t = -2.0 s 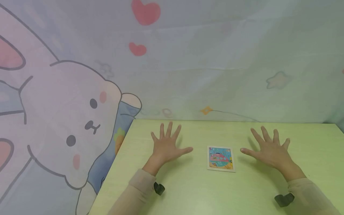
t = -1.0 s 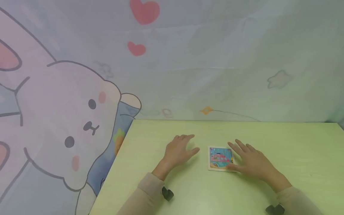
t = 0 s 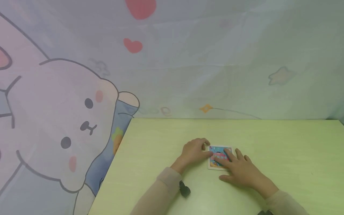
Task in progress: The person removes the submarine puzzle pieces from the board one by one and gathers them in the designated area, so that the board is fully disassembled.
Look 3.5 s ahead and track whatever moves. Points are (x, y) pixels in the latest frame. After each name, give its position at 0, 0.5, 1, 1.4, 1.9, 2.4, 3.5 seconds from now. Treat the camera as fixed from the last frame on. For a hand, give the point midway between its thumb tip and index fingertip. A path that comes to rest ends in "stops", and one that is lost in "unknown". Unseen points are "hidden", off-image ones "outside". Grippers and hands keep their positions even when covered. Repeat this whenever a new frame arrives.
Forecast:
blue corner puzzle piece with purple spot: (213, 149) (213, 149) (213, 149) (213, 149) (214, 148) (204, 150) (177, 147)
left hand: (208, 146) (209, 147) (209, 147) (209, 147) (208, 144) (199, 144) (173, 142)

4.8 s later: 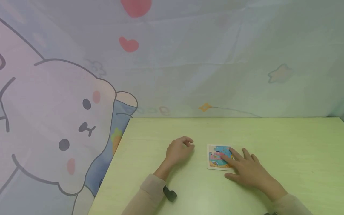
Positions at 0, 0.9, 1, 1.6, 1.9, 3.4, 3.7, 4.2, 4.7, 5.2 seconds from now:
blue edge puzzle piece: (220, 149) (220, 149) (220, 149) (220, 149) (220, 149) (220, 148) (220, 147) (208, 144) (192, 143) (185, 145)
left hand: (190, 142) (211, 148) (211, 149) (213, 148) (213, 148) (213, 146) (211, 145) (200, 141) (186, 141) (179, 142)

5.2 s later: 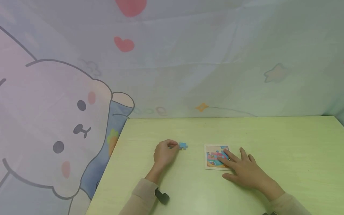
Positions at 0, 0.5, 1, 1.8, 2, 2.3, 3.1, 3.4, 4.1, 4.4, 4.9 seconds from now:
left hand: (177, 143) (176, 143) (179, 142) (202, 143) (209, 145) (216, 147) (219, 149) stops

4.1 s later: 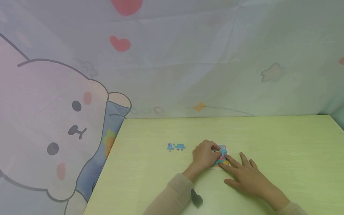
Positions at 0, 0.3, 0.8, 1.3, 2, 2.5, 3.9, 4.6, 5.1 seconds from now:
light blue corner puzzle piece: (223, 149) (222, 149) (222, 149) (221, 148) (217, 148) (199, 146) (191, 147) stops
left hand: (216, 149) (216, 149) (216, 149) (216, 145) (211, 143) (195, 141) (190, 141) (202, 149) (204, 151)

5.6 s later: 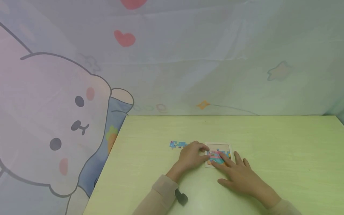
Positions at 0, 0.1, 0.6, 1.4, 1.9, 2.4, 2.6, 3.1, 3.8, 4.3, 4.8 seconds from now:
pale pink edge puzzle piece: (211, 153) (211, 154) (210, 153) (210, 153) (192, 152) (174, 153) (172, 153) stops
left hand: (206, 151) (206, 151) (206, 150) (205, 147) (187, 145) (171, 147) (169, 147) (169, 148) (182, 147) (201, 148) (213, 149)

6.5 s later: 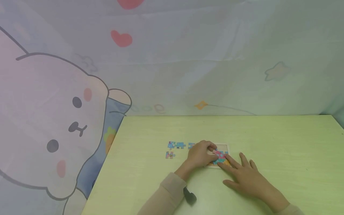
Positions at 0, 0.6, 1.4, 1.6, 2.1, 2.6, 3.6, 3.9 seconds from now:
bright pink submarine puzzle piece: (217, 153) (217, 153) (214, 152) (210, 152) (191, 154) (180, 155) (180, 154) hidden
left hand: (213, 150) (214, 150) (212, 149) (208, 149) (190, 150) (181, 151) (183, 150) (191, 150)

